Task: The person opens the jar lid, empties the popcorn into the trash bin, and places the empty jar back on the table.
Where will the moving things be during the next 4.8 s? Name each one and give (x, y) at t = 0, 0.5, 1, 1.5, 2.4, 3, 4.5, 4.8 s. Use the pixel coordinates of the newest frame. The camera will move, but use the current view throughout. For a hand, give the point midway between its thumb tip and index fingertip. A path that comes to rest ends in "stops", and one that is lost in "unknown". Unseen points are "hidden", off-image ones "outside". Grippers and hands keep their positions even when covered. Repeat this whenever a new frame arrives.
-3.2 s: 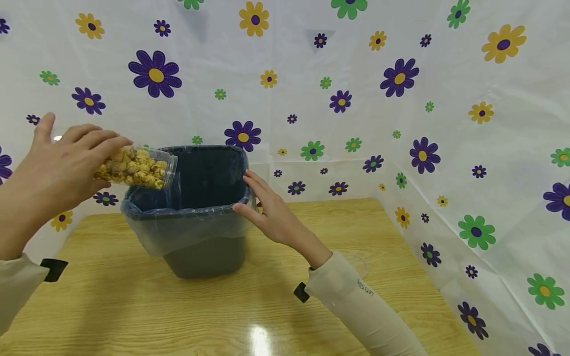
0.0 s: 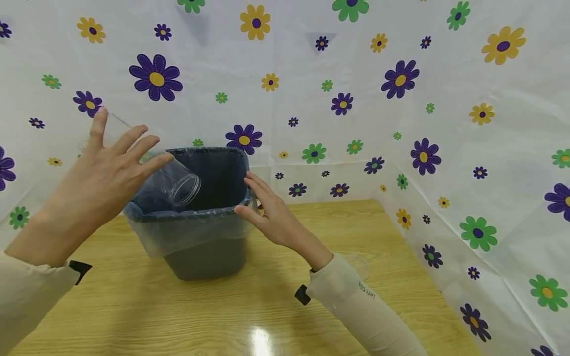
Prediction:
clear plastic jar: (146, 161) (133, 161) (118, 159) (98, 190) (173, 289) (190, 302) (205, 304) (207, 303)
left hand: (152, 170) (138, 165) (120, 165) (107, 196) (174, 287) (190, 302) (210, 303) (214, 304)

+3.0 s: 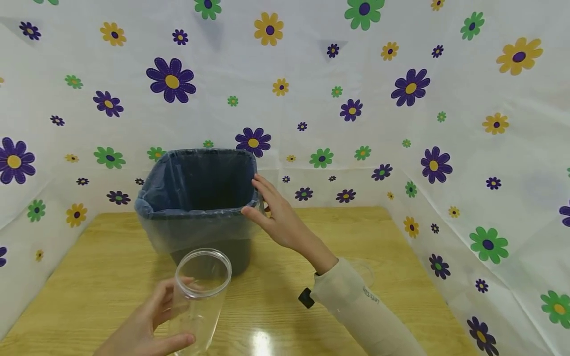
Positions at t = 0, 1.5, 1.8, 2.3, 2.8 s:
clear plastic jar: (199, 301) (212, 304) (214, 303) stops
left hand: (198, 301) (217, 303) (221, 304) stops

